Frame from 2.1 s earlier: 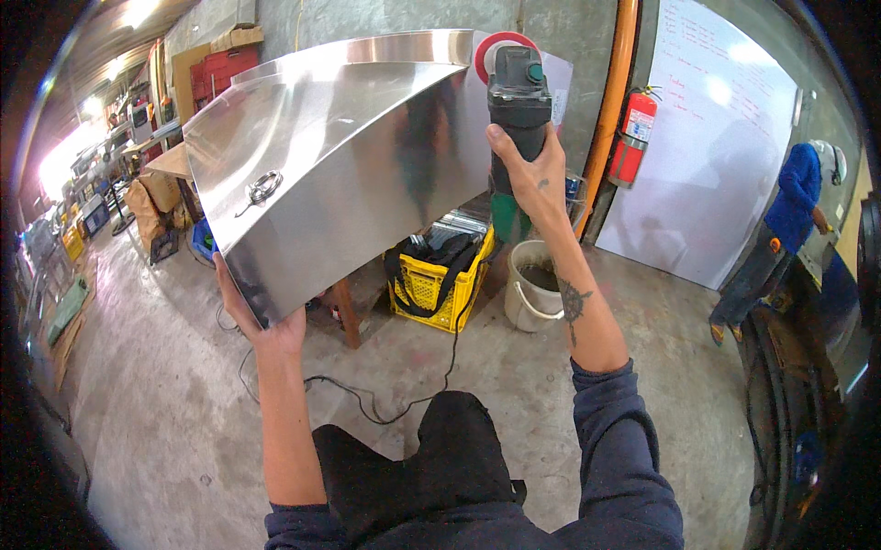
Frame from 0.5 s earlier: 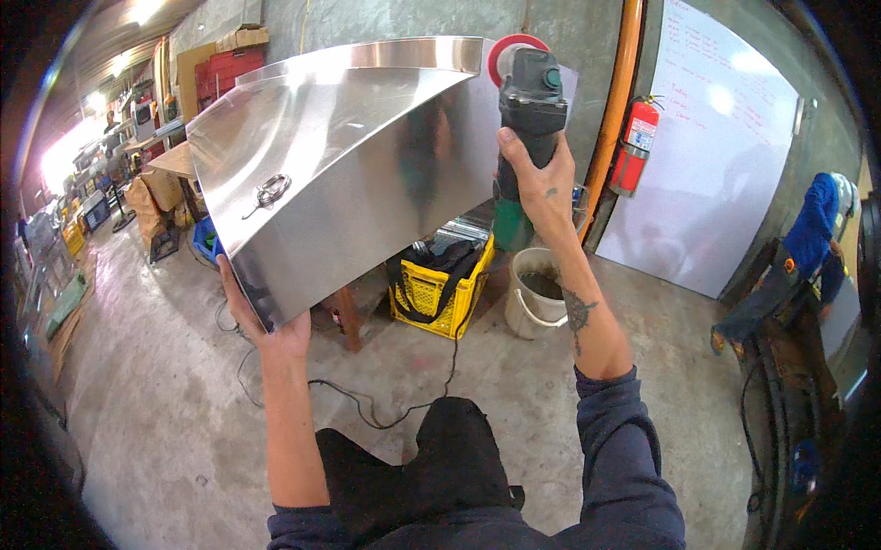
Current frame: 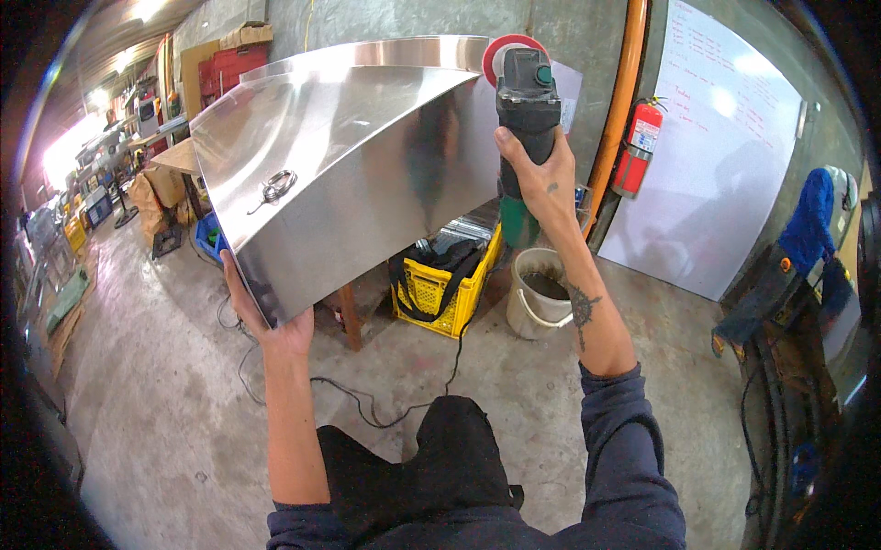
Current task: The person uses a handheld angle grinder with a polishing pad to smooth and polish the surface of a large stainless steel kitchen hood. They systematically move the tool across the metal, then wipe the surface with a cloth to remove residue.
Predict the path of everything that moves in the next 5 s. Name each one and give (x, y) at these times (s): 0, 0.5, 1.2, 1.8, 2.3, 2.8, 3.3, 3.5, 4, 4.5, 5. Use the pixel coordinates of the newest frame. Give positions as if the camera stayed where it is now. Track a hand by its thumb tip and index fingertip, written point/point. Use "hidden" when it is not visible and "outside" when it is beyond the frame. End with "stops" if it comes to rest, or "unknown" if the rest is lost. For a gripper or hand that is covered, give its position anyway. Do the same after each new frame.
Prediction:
green and black angle grinder with red pad: (526, 132) (523, 132) (522, 137) (519, 136) (511, 141) (506, 148) (492, 159) (487, 166) (470, 182) (447, 210) (414, 250)
large stainless steel kitchen hood: (354, 161) (353, 161) (354, 162) (353, 160) (352, 160) (350, 160) (345, 157) (343, 159) (334, 159) (328, 160) (315, 162)
left hand: (228, 258)/(250, 236) (228, 256)/(250, 233) (229, 257)/(251, 237) (229, 257)/(251, 230) (227, 256)/(252, 226) (226, 256)/(255, 225) (225, 257)/(256, 225) (225, 256)/(258, 223) (234, 258)/(257, 230) (233, 254)/(266, 225) (234, 252)/(274, 224)
right hand: (498, 134)/(515, 129) (494, 134)/(514, 125) (498, 139)/(511, 131) (491, 142)/(506, 133) (483, 151)/(498, 137) (477, 163)/(494, 145) (463, 180)/(482, 157) (456, 188)/(477, 163) (435, 214)/(460, 181) (409, 249)/(437, 203) (378, 299)/(407, 242)

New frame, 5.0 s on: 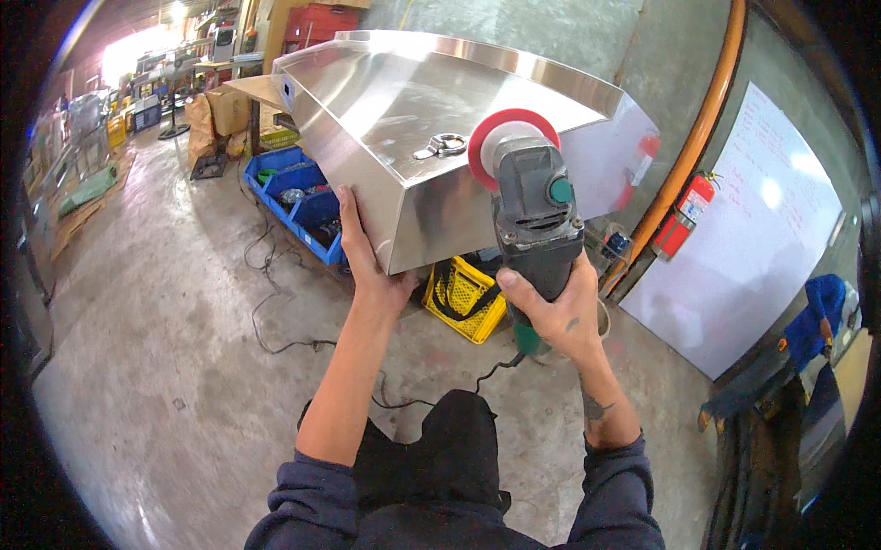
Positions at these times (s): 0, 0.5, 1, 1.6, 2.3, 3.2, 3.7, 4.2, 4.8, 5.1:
green and black angle grinder with red pad: (538, 242) (492, 265) (503, 303) (611, 256) (628, 177) (623, 171) (623, 171) (617, 176) (605, 182) (601, 184)
large stainless steel kitchen hood: (452, 135) (441, 110) (462, 127) (450, 126) (452, 141) (452, 143) (453, 142) (455, 139) stops
left hand: (343, 188)/(385, 177) (342, 189)/(388, 179) (330, 186)/(374, 172) (325, 186)/(362, 169) (321, 192)/(352, 176) (328, 186)/(360, 170) (325, 186)/(361, 170) (329, 182)/(365, 163) (336, 182)/(370, 164) (337, 181)/(373, 165)
right hand: (498, 274)/(528, 234) (453, 315)/(491, 246) (465, 355)/(514, 281) (613, 250)/(595, 241) (612, 164)/(622, 162) (603, 161)/(619, 162) (602, 165)/(611, 163) (594, 172)/(607, 168) (579, 185)/(595, 178) (573, 190)/(592, 180)

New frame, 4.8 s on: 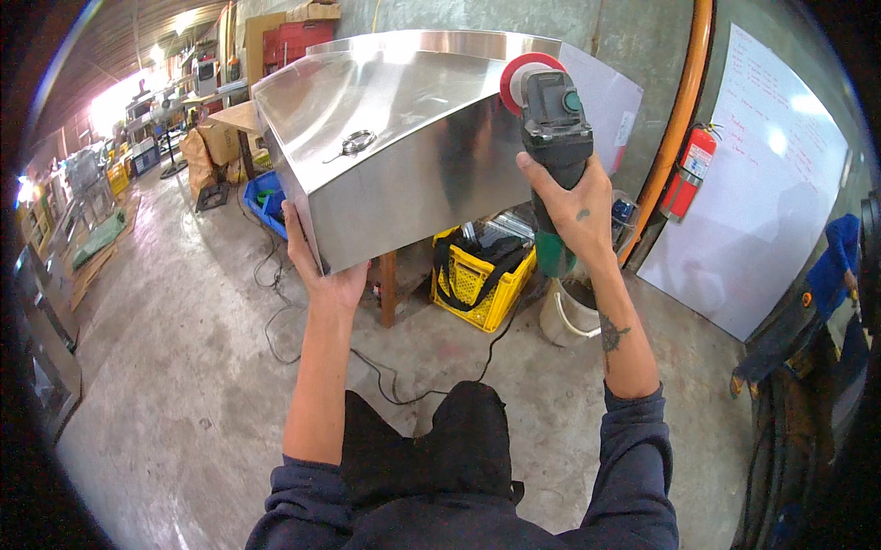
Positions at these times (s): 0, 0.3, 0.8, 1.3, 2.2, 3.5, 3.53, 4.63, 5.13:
green and black angle grinder with red pad: (556, 151) (548, 155) (536, 166) (489, 205) (343, 360) (653, 372) (660, 377) (652, 407) (658, 392)
large stainless steel kitchen hood: (418, 135) (420, 131) (421, 127) (411, 123) (416, 124) (534, 7) stops
left hand: (286, 205)/(317, 181) (289, 204)/(321, 181) (297, 196)/(332, 172) (291, 205)/(332, 181) (273, 254)/(309, 233) (224, 300)/(236, 316) (222, 278)/(227, 299) (471, 417)/(469, 408) (517, 412)/(569, 369)
right hand: (521, 161)/(547, 148) (512, 168)/(541, 152) (497, 187)/(528, 163) (446, 237)/(485, 196) (339, 405)/(354, 315) (669, 328)/(650, 360) (676, 332)/(658, 365) (691, 373)/(659, 401) (704, 356)/(662, 383)

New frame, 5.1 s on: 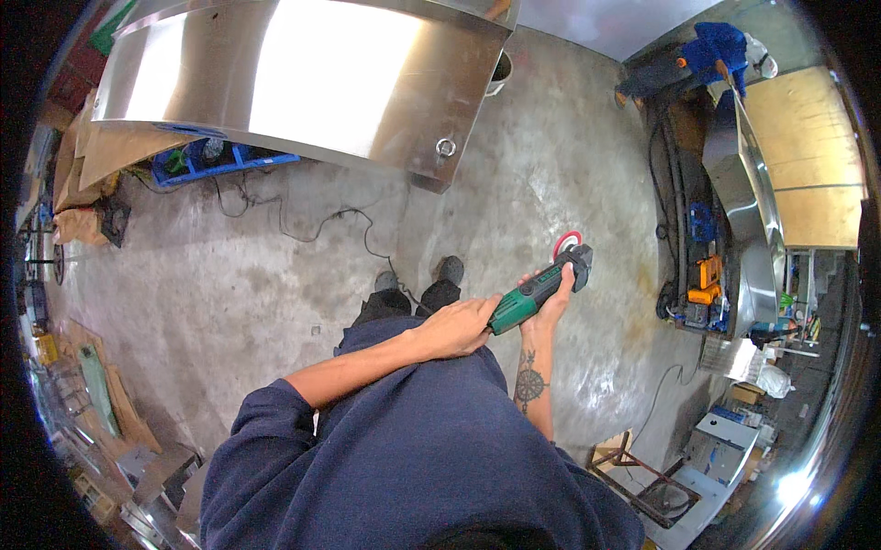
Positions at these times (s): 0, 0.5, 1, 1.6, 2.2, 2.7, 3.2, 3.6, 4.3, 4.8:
green and black angle grinder with red pad: (545, 285) (540, 288) (540, 297) (543, 286) (537, 269) stops
left hand: (483, 334)/(495, 296) (477, 341)/(488, 299) (443, 223)/(439, 213) (459, 67)/(452, 39) (419, 72)/(422, 41) (419, 81)/(410, 60) (421, 85)/(406, 56) (421, 85)/(405, 54) (406, 88)/(412, 44) (363, 284)/(365, 244)
right hand: (572, 266)/(549, 268) (573, 269)/(547, 271) (575, 282)/(548, 285) (578, 270)/(551, 273) (567, 245)/(538, 255) stops

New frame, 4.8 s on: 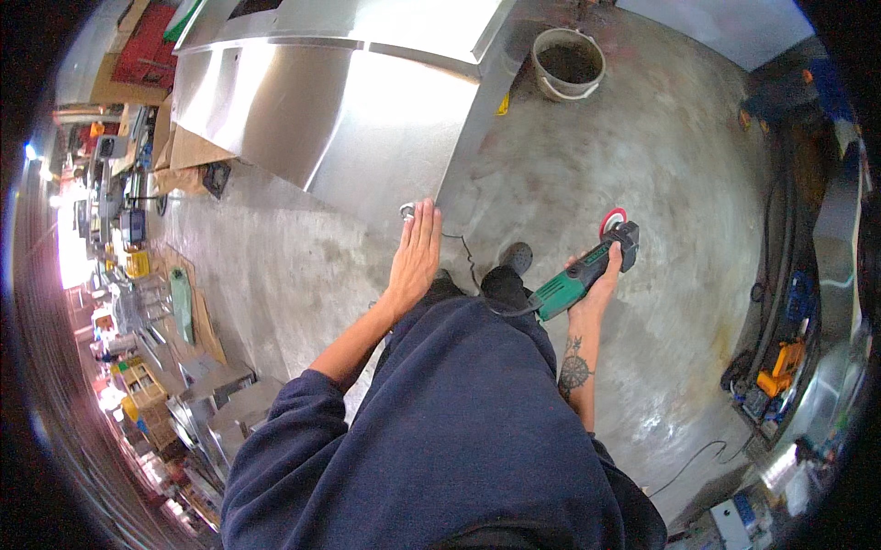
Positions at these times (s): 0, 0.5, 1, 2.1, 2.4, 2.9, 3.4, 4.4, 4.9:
green and black angle grinder with red pad: (588, 269) (583, 268) (587, 269) (351, 244) (303, 240) (313, 172) (326, 165) (233, 259) (197, 285)
large stainless steel kitchen hood: (344, 82) (349, 108) (349, 105) (324, 47) (332, 34) (324, 41) (345, 20) (289, 10) (289, 10)
left hand: (428, 247)/(434, 212) (435, 253)/(414, 257) (448, 246)/(430, 261) (369, 306)/(378, 255) (332, 288)/(330, 252) (336, 213)/(336, 192) (352, 198)/(349, 179) (258, 272)/(253, 265) (225, 302)/(209, 308)
right hand: (620, 243)/(595, 251) (613, 237)/(591, 246) (617, 239)/(594, 248) (425, 153)/(415, 164) (418, 37)/(437, 29) (413, 22)/(433, 20) outside (261, 219)/(267, 215) (206, 313)/(207, 292)

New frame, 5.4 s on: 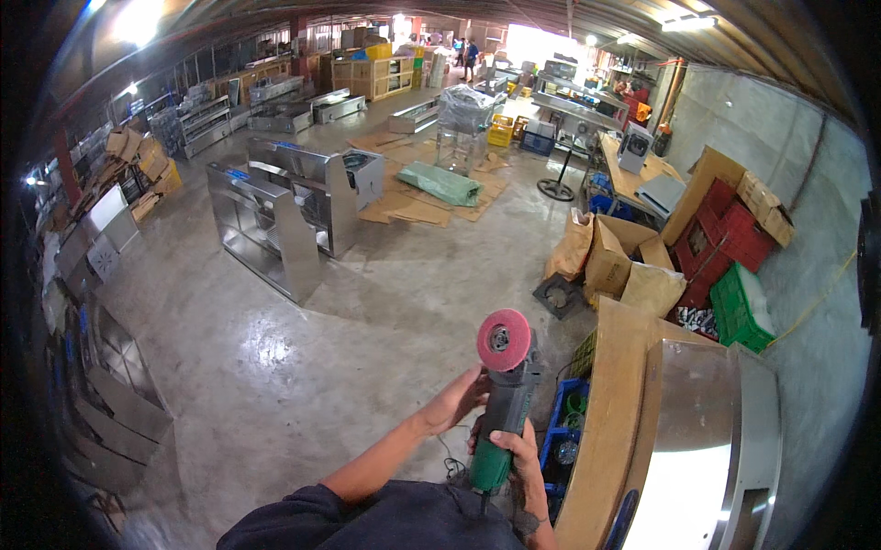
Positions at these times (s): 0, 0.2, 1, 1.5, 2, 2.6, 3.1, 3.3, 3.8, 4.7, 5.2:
green and black angle grinder with red pad: (505, 404) (506, 377) (477, 320) (477, 308) (488, 345) (480, 387) (458, 410) (488, 462) (500, 545) outside outside
left hand: (478, 364)/(505, 366) (476, 333)/(521, 343) (453, 267)/(495, 285) (444, 262)/(489, 277) (454, 289)/(502, 304) (462, 323)/(510, 366) (461, 357)/(479, 391) (428, 465)/(422, 486) (509, 463)/(507, 460) (590, 466)/(598, 459) (590, 465)/(598, 454)
right hand: (493, 435)/(485, 414) (517, 400)/(484, 395) (496, 341)/(468, 367) (481, 349)/(489, 353) (488, 390)/(493, 385) (456, 451)/(467, 425) (429, 432)/(421, 430) (479, 460)/(468, 460) (503, 537)/(494, 541) (533, 548)/(530, 548) (569, 541)/(568, 541)

